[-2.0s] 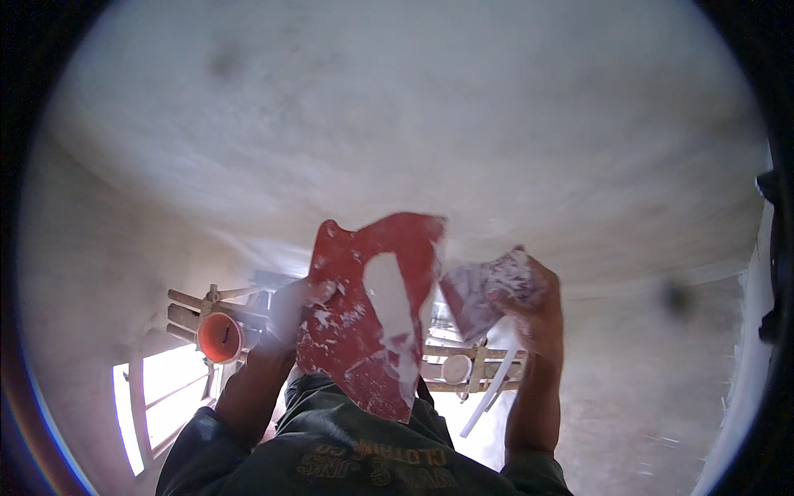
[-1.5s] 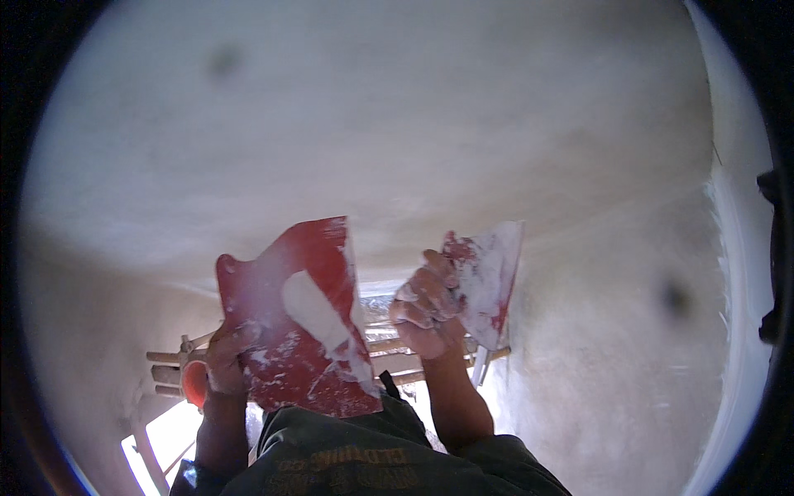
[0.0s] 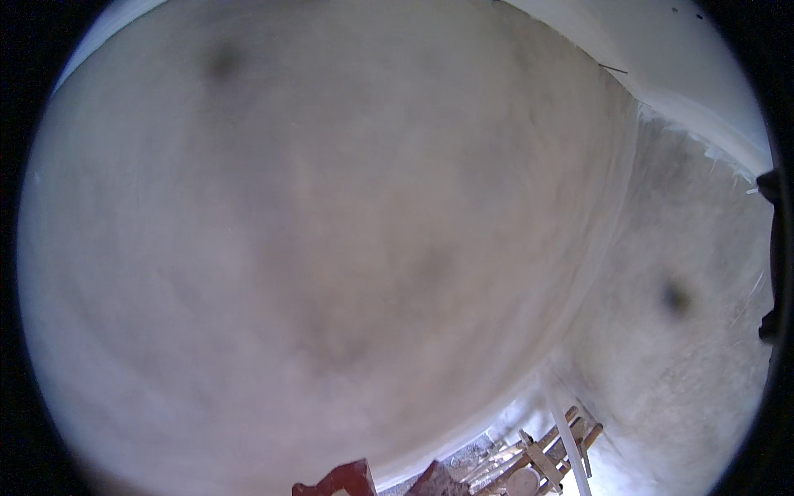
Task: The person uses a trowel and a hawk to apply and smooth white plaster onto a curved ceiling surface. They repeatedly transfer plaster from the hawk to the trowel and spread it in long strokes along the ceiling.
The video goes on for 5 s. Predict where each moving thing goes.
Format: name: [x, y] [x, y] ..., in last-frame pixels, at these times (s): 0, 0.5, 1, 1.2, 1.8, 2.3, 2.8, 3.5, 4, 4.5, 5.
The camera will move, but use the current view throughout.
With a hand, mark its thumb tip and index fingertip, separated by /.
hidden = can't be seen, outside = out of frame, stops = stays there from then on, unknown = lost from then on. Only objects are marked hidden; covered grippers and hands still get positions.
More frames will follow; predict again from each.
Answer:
large red plastic hawk: [341, 485] outside outside outside outside outside outside outside outside stops
small plaster-covered red trowel: [437, 484] outside outside outside outside [553, 468] outside [497, 125] outside [276, 6] [356, 73]
right hand: outside/[447, 490] outside outside outside outside [564, 482]/[564, 462] outside [491, 136]/[481, 100] outside [289, 3]/outside [379, 81]/[333, 57]

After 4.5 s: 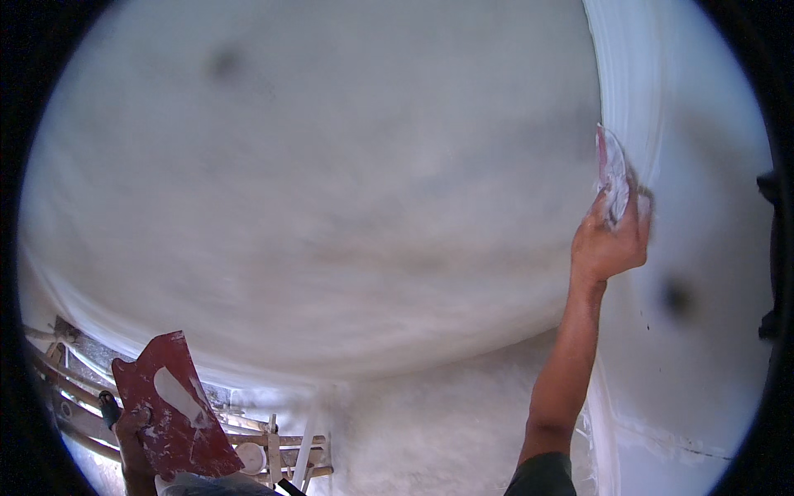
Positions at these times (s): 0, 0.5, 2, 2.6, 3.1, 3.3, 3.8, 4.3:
large red plastic hawk: [174, 410] [175, 410] [206, 427] stops
small plaster-covered red trowel: [613, 175] [574, 216] [585, 294] [649, 181] [625, 194] [603, 207] [645, 231] [631, 222]
left hand: [139, 407]/[140, 392] [142, 408]/[140, 389] [174, 444]/[178, 405] [172, 438]/[173, 402] [176, 441]/[179, 408] [177, 440]/[180, 409] [173, 435]/[176, 410] [169, 430]/[173, 411]
right hand: [614, 185]/[629, 171] [570, 226]/[582, 205] [569, 293]/[582, 282] [648, 193]/[656, 189] [623, 208]/[640, 192] [605, 216]/[618, 188] [640, 235]/[657, 219] [632, 234]/[640, 229]

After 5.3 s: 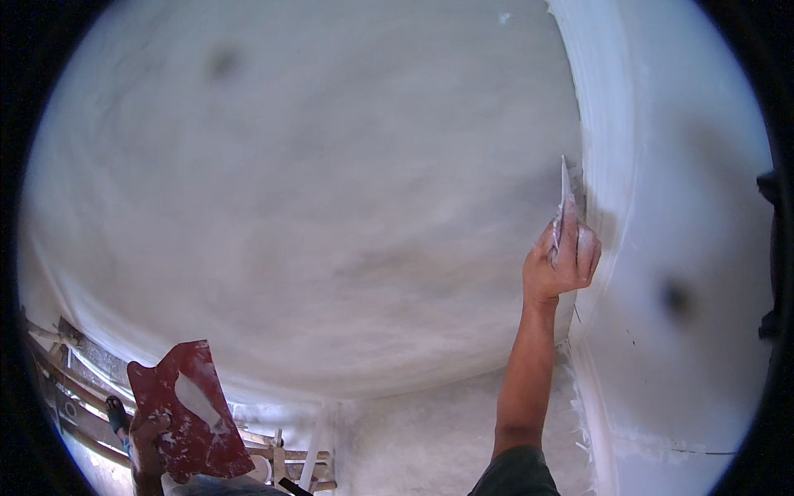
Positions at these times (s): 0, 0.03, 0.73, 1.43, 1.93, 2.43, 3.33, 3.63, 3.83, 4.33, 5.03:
large red plastic hawk: [189, 414] [189, 413] [157, 375] [93, 363] [81, 387] [82, 418] [96, 421] [104, 429] [97, 428] [78, 398] [85, 395]
small plaster-covered red trowel: [564, 208] [565, 207] [562, 249] [580, 244] [593, 242] [622, 243] [315, 465] [556, 347] [580, 281] [569, 267] [599, 220]
left hand: [159, 416]/[165, 398] [160, 416]/[166, 398] [145, 380]/[154, 371] [67, 354]/[79, 361] [54, 364]/[64, 369] unknown
right hand: [569, 216]/[577, 197] [569, 215]/[577, 196] [560, 252]/[572, 254] [569, 251]/[574, 253] [585, 247]/[598, 241] [612, 252]/[627, 239] [316, 476]/[315, 464] [542, 343]/[574, 338] [562, 288]/[596, 285] [542, 276]/[581, 273] [564, 242]/[600, 219]

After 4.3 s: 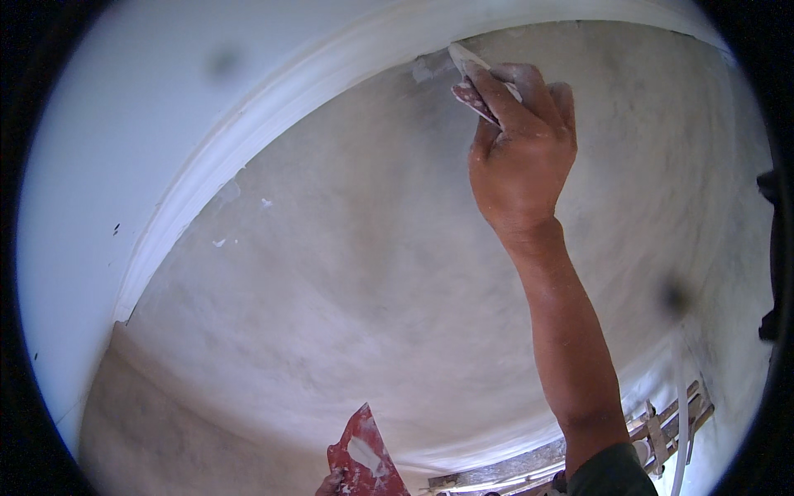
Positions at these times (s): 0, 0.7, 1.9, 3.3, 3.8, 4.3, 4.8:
large red plastic hawk: [363, 465] [366, 460] [531, 442] [490, 437] [509, 439] [511, 436] [504, 436]
small plaster-covered red trowel: [475, 84] [288, 211] [578, 395] [508, 347] [490, 90] [479, 109] [504, 115]
left hand: [339, 475]/[346, 471] [340, 468]/[347, 459] [479, 463]/[488, 455] [455, 454]/[466, 439] [478, 455]/[482, 447] [482, 450]/[485, 442] [474, 451]/[480, 440]
right hand: [494, 116]/[477, 70] [320, 216]/[293, 201] [588, 404]/[578, 389] [520, 349]/[509, 340] [506, 101]/[498, 79] [492, 114]/[482, 95] [520, 122]/[504, 110]

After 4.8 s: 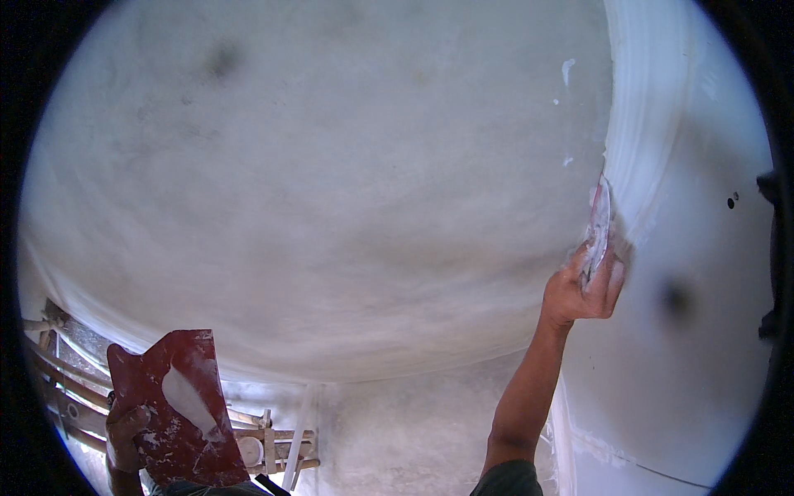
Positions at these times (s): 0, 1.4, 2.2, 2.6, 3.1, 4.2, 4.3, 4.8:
large red plastic hawk: [179, 408] [204, 411] [176, 399] [176, 396] [175, 400] [216, 415] [218, 423] [193, 411]
small plaster-covered red trowel: [598, 231] [278, 401] [608, 235] [610, 235] [600, 232] [292, 413] [295, 416] [594, 296]
left hand: [138, 410]/[141, 389] [167, 417]/[175, 382] [136, 403]/[145, 368] [138, 400]/[145, 368] [137, 407]/[141, 373] [180, 422]/[191, 382] [183, 433]/[194, 389] [154, 416]/[163, 383]
right hand: [591, 243]/[608, 237] [289, 412]/[287, 388] [604, 249]/[614, 243] [614, 244]/[628, 239] [599, 247]/[615, 236] [298, 427]/[304, 408] [304, 430]/[308, 408] [587, 305]/[599, 297]

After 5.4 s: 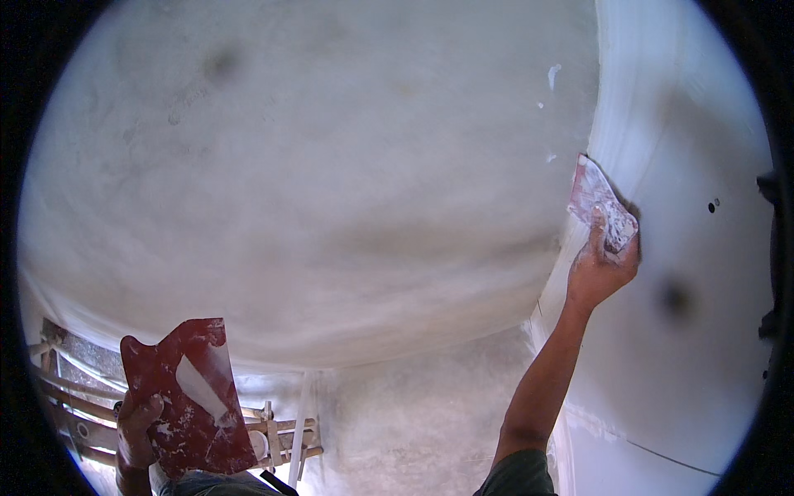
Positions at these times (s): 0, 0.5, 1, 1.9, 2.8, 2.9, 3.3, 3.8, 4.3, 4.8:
large red plastic hawk: [189, 398] [187, 397] [189, 398] [185, 399] [224, 444] [218, 444] [176, 432] [166, 421] stops
small plaster-covered red trowel: [599, 206] [597, 210] [554, 223] [608, 239] [315, 431] [303, 431] [498, 344] [651, 217] [651, 221] [628, 257]
left hand: [153, 400]/[160, 374] [152, 403]/[154, 373] [153, 404]/[156, 373] [151, 407]/[153, 378] [185, 445]/[197, 407] [184, 453]/[194, 407] [145, 442]/[152, 406] [127, 427]/[134, 398] [132, 427]/[138, 398] [134, 430]/[139, 401]
right hand: [600, 214]/[612, 210] [595, 218]/[613, 213] [553, 231]/[565, 214] [599, 249]/[610, 239] [325, 439]/[326, 417] [308, 440]/[314, 416] [501, 358]/[514, 351] [647, 235]/[659, 235] [653, 230]/[671, 223] [618, 261]/[637, 250]

